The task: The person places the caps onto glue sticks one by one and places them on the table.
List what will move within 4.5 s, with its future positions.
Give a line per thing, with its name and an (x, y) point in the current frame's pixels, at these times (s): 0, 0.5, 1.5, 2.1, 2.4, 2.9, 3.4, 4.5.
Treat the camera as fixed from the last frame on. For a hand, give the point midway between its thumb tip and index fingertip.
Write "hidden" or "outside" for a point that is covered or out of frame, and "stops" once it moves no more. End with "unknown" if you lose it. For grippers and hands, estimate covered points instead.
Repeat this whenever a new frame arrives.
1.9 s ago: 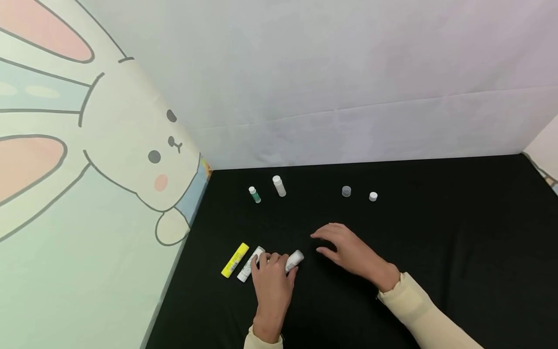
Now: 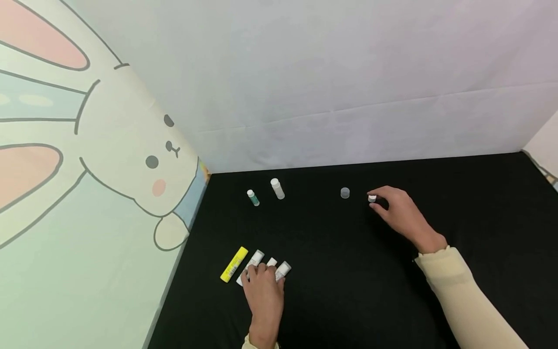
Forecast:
left hand: (279, 282) (280, 269) (254, 219) (249, 209) (247, 205) (247, 202) (249, 200) (252, 200)

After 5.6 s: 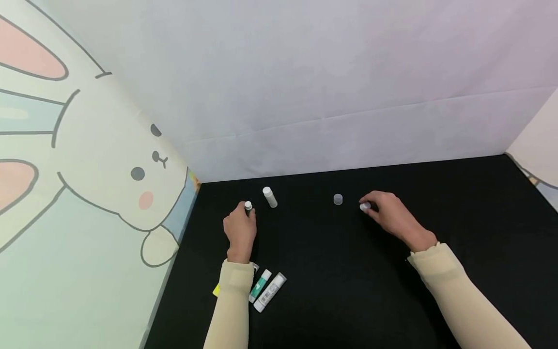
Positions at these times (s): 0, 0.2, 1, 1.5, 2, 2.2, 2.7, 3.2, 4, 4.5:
green glue stick: (248, 208) (250, 209) (265, 215) (275, 220) (283, 222) (286, 223) (295, 226) (301, 229) (305, 232) (307, 234)
small white cap: (365, 207) (364, 206) (354, 209) (344, 212) (338, 214) (337, 214) (330, 218) (321, 223) (317, 228) (317, 232)
left hand: (249, 210) (252, 210) (267, 215) (279, 220) (288, 222) (292, 223) (301, 226) (308, 229) (313, 232) (313, 234)
right hand: (366, 208) (365, 209) (354, 213) (344, 216) (338, 218) (337, 219) (330, 223) (321, 229) (319, 234) (317, 237)

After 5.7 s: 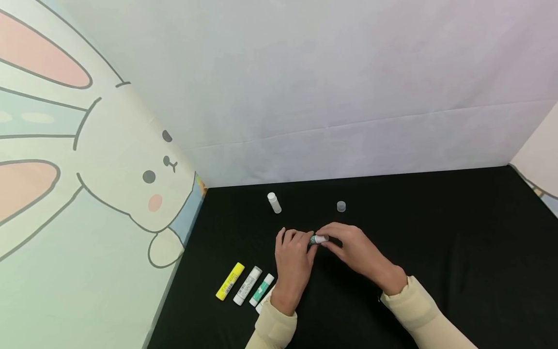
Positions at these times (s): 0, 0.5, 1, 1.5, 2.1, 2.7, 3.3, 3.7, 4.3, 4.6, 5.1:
green glue stick: (311, 240) (313, 243) (314, 247) (315, 251) (315, 251) (314, 253) (312, 264) (310, 270) (303, 280) (294, 284) (292, 292)
small white cap: (321, 238) (321, 243) (321, 248) (322, 252) (323, 251) (321, 253) (318, 263) (319, 266) (313, 273) (303, 277) (300, 285)
left hand: (318, 241) (319, 244) (319, 250) (319, 255) (320, 251) (320, 253) (318, 266) (316, 273) (305, 285) (295, 291) (292, 299)
right hand: (322, 245) (320, 248) (321, 252) (320, 254) (322, 254) (321, 259) (321, 270) (322, 273) (322, 273) (327, 270) (335, 263)

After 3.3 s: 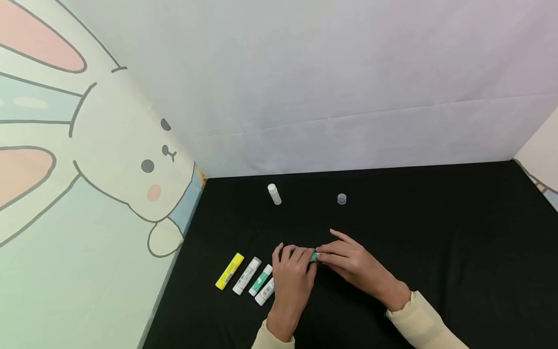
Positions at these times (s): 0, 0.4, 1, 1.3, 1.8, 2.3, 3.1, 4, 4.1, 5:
green glue stick: (312, 257) (310, 263) (303, 272) (294, 277) (292, 284) (290, 286) stops
small white cap: (318, 256) (319, 259) (312, 265) (302, 269) (299, 277) stops
left hand: (318, 259) (316, 266) (305, 277) (294, 283) (291, 291) (290, 293) (291, 287) (284, 232) (283, 227) (273, 205)
right hand: (321, 263) (321, 267) (322, 266) (327, 263) (335, 256) (344, 243) (348, 231) (346, 217) (345, 216) (344, 206)

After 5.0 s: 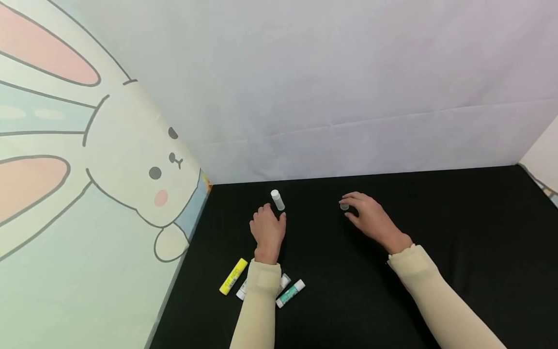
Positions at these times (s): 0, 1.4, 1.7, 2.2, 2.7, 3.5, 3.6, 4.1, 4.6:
white glue stick: (277, 200) (277, 198) (277, 198) (277, 199) (280, 199) (292, 209) (294, 209) (301, 216) (308, 225)
translucent plastic cap: (344, 205) (345, 205) (345, 205) (345, 205) (345, 206) (346, 210) (346, 210) (345, 213) (338, 220)
left hand: (276, 210) (278, 203) (278, 202) (279, 202) (283, 202) (295, 210) (297, 211) (304, 217) (309, 222)
right hand: (346, 211) (344, 207) (345, 208) (345, 207) (346, 208) (347, 212) (347, 212) (346, 216) (341, 223)

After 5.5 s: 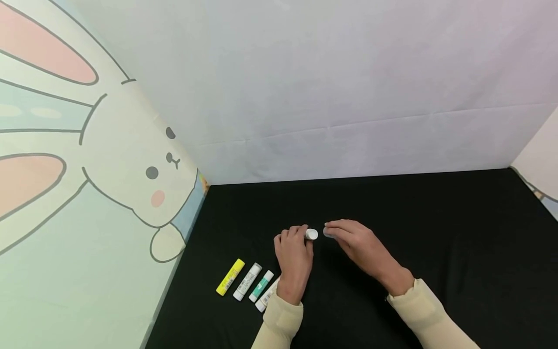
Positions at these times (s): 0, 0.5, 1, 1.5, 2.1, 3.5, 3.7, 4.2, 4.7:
white glue stick: (309, 235) (311, 237) (312, 238) (314, 241) (317, 244) (320, 248) stops
translucent plastic cap: (329, 232) (325, 236) (322, 240) (322, 243) (323, 246) (327, 250) stops
left hand: (309, 233) (311, 235) (314, 238) (316, 240) (319, 243) (323, 248) (324, 252) stops
right hand: (332, 239) (328, 243) (325, 249) (325, 251) (325, 253) (329, 256) stops

